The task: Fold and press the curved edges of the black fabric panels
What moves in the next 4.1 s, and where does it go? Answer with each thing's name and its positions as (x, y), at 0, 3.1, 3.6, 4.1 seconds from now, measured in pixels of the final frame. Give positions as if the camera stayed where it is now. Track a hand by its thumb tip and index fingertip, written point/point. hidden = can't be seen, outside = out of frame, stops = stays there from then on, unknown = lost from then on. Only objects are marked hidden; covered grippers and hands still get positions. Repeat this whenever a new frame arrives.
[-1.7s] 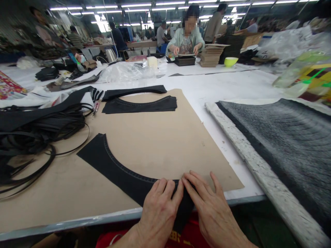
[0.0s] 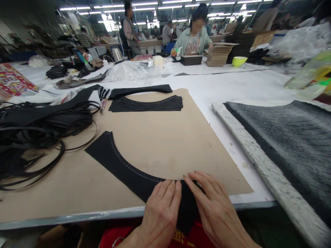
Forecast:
curved black fabric panel: (142, 186) (143, 109) stops
right hand: (203, 196)/(185, 180) (167, 90)/(162, 93) (211, 143)/(200, 142) outside

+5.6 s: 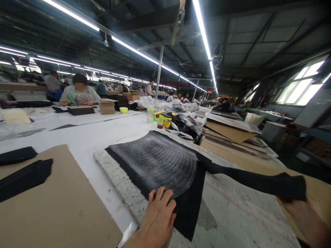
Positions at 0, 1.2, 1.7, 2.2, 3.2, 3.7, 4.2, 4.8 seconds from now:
curved black fabric panel: hidden (268, 124) (240, 125) (203, 125) hidden hidden hidden hidden
left hand: (173, 213)/(175, 211) (212, 176)/(212, 177) (202, 167)/(201, 168) (196, 115)/(191, 117) unknown

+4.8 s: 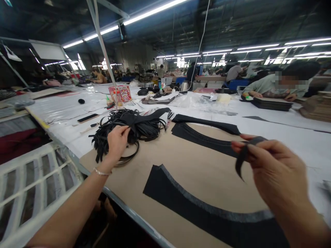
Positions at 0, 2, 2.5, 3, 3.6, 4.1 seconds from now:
narrow black strip: (247, 146) hidden (243, 222) (230, 246) (217, 222) (214, 215)
left hand: (130, 130)/(131, 130) (196, 205)/(206, 202) (230, 231)/(237, 216) (211, 229)/(208, 231) (200, 207)/(201, 210) (199, 203)/(200, 207)

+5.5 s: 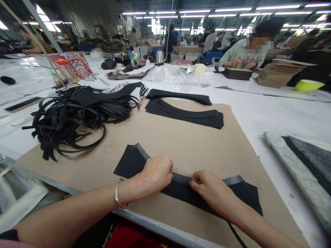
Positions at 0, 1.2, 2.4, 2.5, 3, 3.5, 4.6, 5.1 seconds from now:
narrow black strip: (181, 179) (185, 180) (189, 180) (190, 180) (188, 181) (187, 180) (182, 179) (180, 178)
left hand: (168, 172)/(169, 176) (177, 196)/(188, 189) (177, 191)/(190, 186) (177, 192)/(190, 186) (180, 197)/(198, 191) (178, 194)/(197, 187) (180, 192)/(201, 187) (180, 193)/(200, 187)
right hand: (196, 184)/(195, 192) (196, 182)/(198, 188) (232, 189)/(239, 192) (232, 188)/(239, 192) (230, 179)/(234, 185) (233, 187)/(235, 195) (229, 186)/(234, 184) (240, 183)/(243, 186)

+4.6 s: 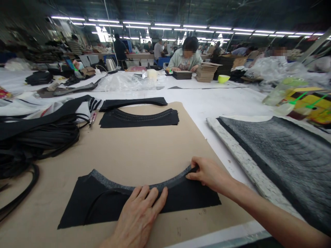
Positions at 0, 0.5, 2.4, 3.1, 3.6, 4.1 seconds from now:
narrow black strip: (149, 189) (146, 189) (144, 194) (148, 191) (150, 193) (152, 192)
left hand: (149, 205)/(167, 189) (149, 207)/(167, 190) (107, 196)/(113, 184) (104, 188)/(108, 184) (103, 192)/(107, 191) (105, 191)/(107, 191)
right hand: (189, 175)/(192, 171) (196, 169)/(198, 171) (167, 198)/(154, 196) (155, 204)/(137, 199) (160, 206)/(138, 204) unknown

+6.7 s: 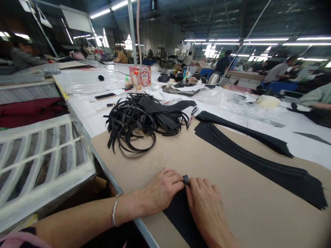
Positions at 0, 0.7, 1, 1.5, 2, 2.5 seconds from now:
narrow black strip: (206, 222) (203, 222) (204, 224) (205, 225) (210, 230) (210, 233)
right hand: (192, 187)/(190, 190) (191, 183)/(192, 192) (189, 185)/(191, 191) (194, 196)/(188, 190) (198, 204)/(188, 190) (192, 193)/(190, 195)

